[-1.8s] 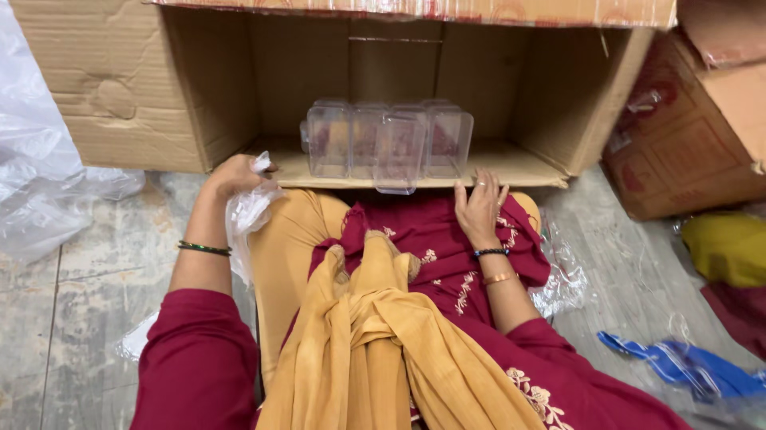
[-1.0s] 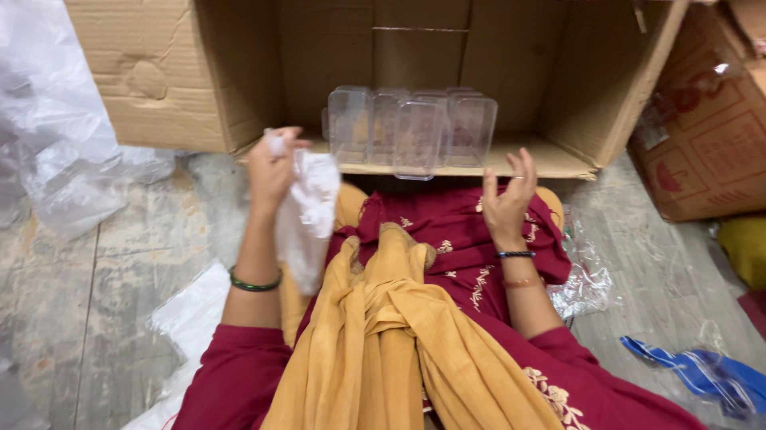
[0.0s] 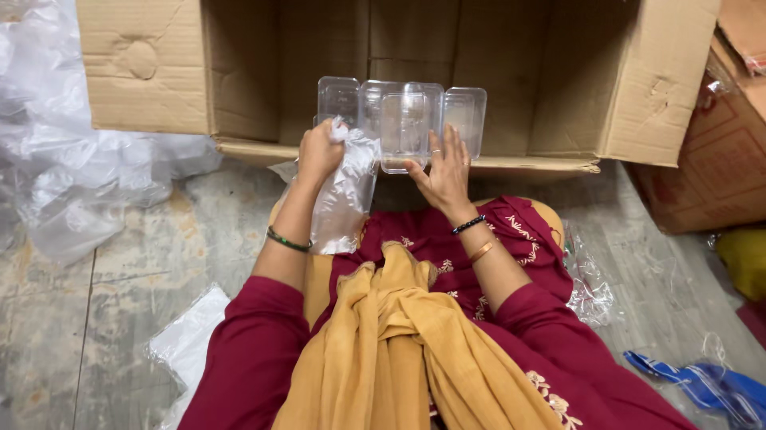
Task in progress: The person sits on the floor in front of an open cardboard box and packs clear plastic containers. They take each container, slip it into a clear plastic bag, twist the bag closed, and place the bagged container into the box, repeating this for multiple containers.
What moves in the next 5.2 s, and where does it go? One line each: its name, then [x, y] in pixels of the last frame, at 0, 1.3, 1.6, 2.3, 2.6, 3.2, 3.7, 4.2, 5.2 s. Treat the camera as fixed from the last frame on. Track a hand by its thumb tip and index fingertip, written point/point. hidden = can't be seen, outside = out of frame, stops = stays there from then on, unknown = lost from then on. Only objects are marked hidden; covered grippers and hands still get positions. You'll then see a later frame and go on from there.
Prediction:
large open cardboard box: [407, 69] [406, 102] [407, 81] [408, 101] [417, 108] [422, 105] [424, 114] stops
bunch of clear plastic bags: [343, 185] [340, 222] [342, 212] [330, 227] [331, 230] [334, 227] [332, 213] [351, 251] [360, 272]
left hand: [339, 130]/[343, 123] [337, 168]/[335, 169] [336, 152]/[337, 156] [318, 166]/[318, 177] [332, 176]/[341, 177] [347, 199]/[337, 178] [380, 165]/[366, 167] [377, 205]/[357, 206] [399, 233]/[404, 232]
right hand: [409, 163]/[435, 132] [425, 190]/[441, 174] [434, 178]/[447, 166] [435, 195]/[440, 197] [454, 193]/[459, 196] [464, 190]/[466, 194] [389, 187]/[399, 157] [407, 194]/[402, 190] [428, 209]/[421, 215]

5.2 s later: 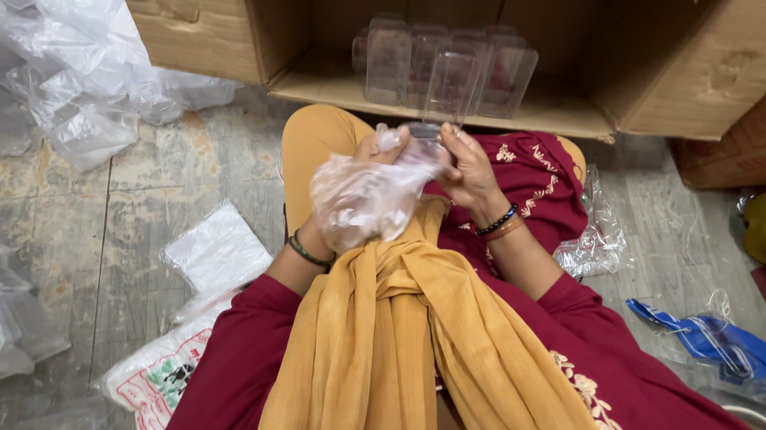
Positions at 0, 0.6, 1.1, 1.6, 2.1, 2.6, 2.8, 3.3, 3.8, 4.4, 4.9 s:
bunch of clear plastic bags: [373, 189] [417, 132] [330, 233] [263, 234] [281, 131] [353, 150] [368, 151] [368, 179] [366, 106] [302, 265] [233, 178]
clear plastic container: [450, 90] [437, 88] [347, 169] [245, 159] [184, 109] stops
clear plastic container: hidden hidden [386, 53] [386, 53] [386, 53] [386, 53] [386, 53] [386, 53] [382, 53] [349, 207] [166, 106]
left hand: [416, 148]/[421, 150] [423, 52]/[425, 78] [314, 160]/[317, 161] [209, 158]/[229, 164] [245, 71]/[248, 60] [350, 99]/[337, 111] [362, 103]/[356, 107] [338, 123]/[355, 131] [358, 37]/[369, 36] [320, 190]/[332, 191] [174, 108]/[168, 137]
right hand: [447, 130]/[440, 137] [471, 65]/[465, 83] [354, 156]/[348, 159] [339, 150]/[342, 147] [342, 108]/[342, 96] [386, 99]/[384, 106] [399, 98]/[397, 106] [414, 114]/[410, 126] [404, 36]/[406, 50] [331, 150]/[334, 154] [329, 143]/[329, 138]

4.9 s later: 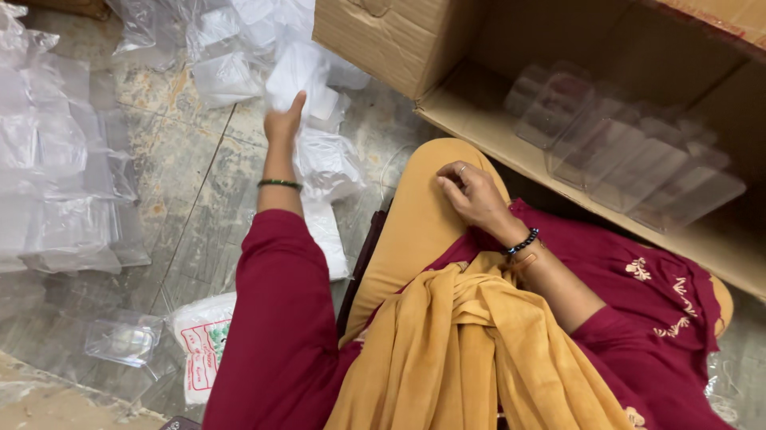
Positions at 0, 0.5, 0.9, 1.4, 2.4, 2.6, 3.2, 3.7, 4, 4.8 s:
bunch of clear plastic bags: [326, 165] [428, 189] [474, 223] [478, 219] [350, 267] [325, 263] [340, 142] [474, 213] [490, 213] [571, 164]
clear plastic container: hidden [588, 138] [588, 138] [588, 138] [428, 233] [401, 213] [370, 172] [338, 129] stops
clear plastic container: hidden hidden hidden hidden [641, 171] [641, 171] [641, 171] [641, 171] [641, 171] [623, 150]
left hand: [301, 82]/[283, 104] [439, 149]/[428, 111] [487, 166]/[474, 181] [514, 152]/[520, 156] [396, 186]/[408, 189] [358, 191]/[368, 200] [340, 89]/[341, 61] [502, 148]/[497, 136] [517, 159]/[511, 167] [622, 100]/[608, 97]
right hand: [441, 181]/[443, 175] [452, 147]/[448, 143] [524, 178]/[516, 180] [573, 190]/[573, 178] [448, 179]/[448, 185] [420, 165]/[421, 156] [482, 156]/[486, 141] [526, 161]/[523, 155] [564, 164]/[556, 166] [669, 142]/[667, 149]

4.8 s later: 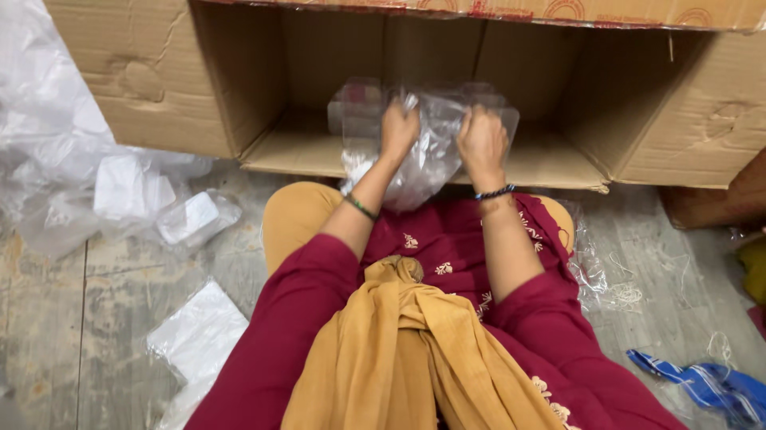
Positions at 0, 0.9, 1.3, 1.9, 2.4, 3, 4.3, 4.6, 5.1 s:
large open cardboard box: [429, 78] [429, 78] [429, 78] [418, 55] [418, 44] [401, 74] [390, 74] stops
bunch of clear plastic bags: [413, 155] [301, 273] [246, 362] [217, 320] [224, 158] [192, 203] [200, 211] [203, 217] [205, 219]
clear plastic container: [440, 129] [305, 235] [302, 298] [237, 261] stops
left hand: [418, 92]/[411, 93] [266, 202]/[297, 215] [271, 296]/[273, 308] [228, 268]/[184, 276] [231, 77]/[193, 81] [182, 124]/[163, 123] [184, 134]/[161, 132] stops
right hand: [467, 108]/[471, 114] [323, 189]/[334, 203] [288, 249]/[292, 242] [616, 108]/[706, 72] [611, 115]/[696, 90] [584, 160]/[609, 140] [581, 154]/[611, 134] [582, 156]/[607, 136] [581, 158]/[605, 139]

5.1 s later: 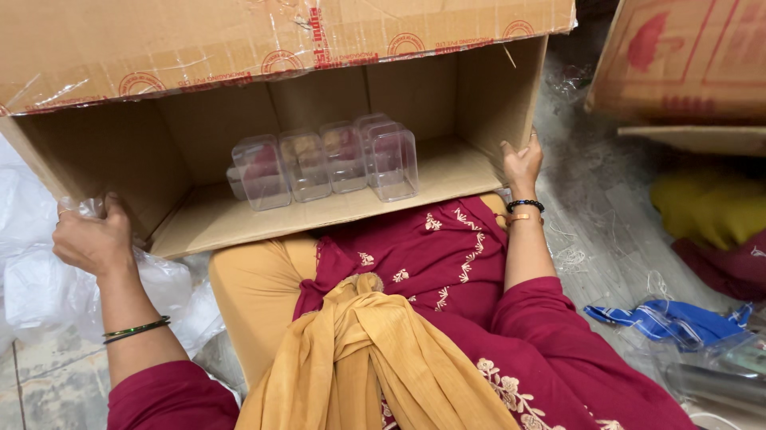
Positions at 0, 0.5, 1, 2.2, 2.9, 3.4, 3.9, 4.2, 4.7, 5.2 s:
brown carton with red print: [682, 66] [682, 66] [682, 66] [682, 66] [649, 111] [678, 79] [695, 90] outside [763, 74] [763, 74]
left hand: [113, 204]/[85, 208] [112, 204]/[85, 209] [110, 207]/[88, 209] [110, 208]/[93, 207] [105, 212]/[93, 215] [107, 212]/[98, 216] [108, 212]/[98, 210] [103, 204]/[100, 215] [99, 208]/[87, 203] [116, 201]/[108, 192]
right hand: [503, 141]/[519, 121] [503, 142]/[519, 122] [502, 143]/[520, 122] [501, 138]/[518, 118] [659, 120]/[687, 110] [561, 158]/[561, 122] [659, 115]/[656, 100] outside [490, 158]/[526, 141] [516, 137]/[534, 135]

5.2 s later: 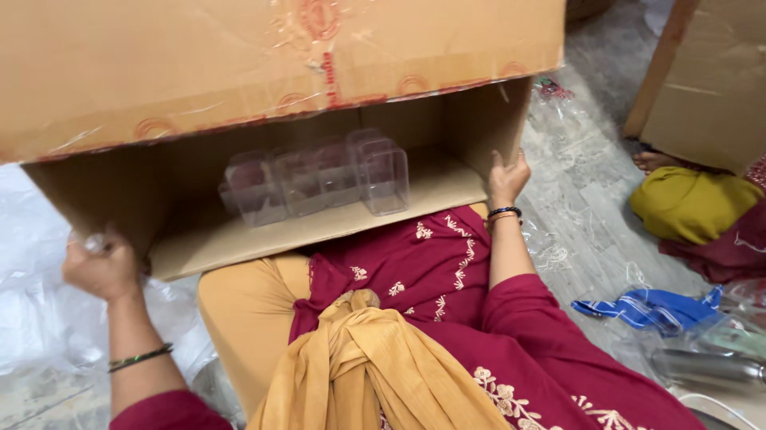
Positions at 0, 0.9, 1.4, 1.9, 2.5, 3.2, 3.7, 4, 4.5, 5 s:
large open cardboard box: [305, 119] [323, 112] [325, 113] [324, 116] [328, 116] [343, 130] [348, 145] stops
bunch of clear plastic bags: [153, 299] [171, 288] [171, 288] [173, 290] [191, 275] [181, 283] [302, 262] [319, 252] [333, 268] [338, 259]
left hand: [106, 233]/[98, 224] [136, 206]/[119, 199] [137, 207]/[119, 200] [138, 207]/[119, 199] [154, 200]/[142, 192] [153, 202]/[116, 197] [268, 200]/[282, 180] [286, 214]/[296, 204] [319, 230]/[319, 243] [326, 228]/[324, 243]
right hand: [493, 149]/[510, 146] [507, 147]/[531, 136] [508, 149]/[532, 138] [508, 150]/[529, 140] [514, 153]/[530, 149] [517, 155]/[551, 145] [355, 209]/[350, 182] [335, 212]/[336, 208] [350, 217]/[347, 216] [368, 215]/[366, 219]

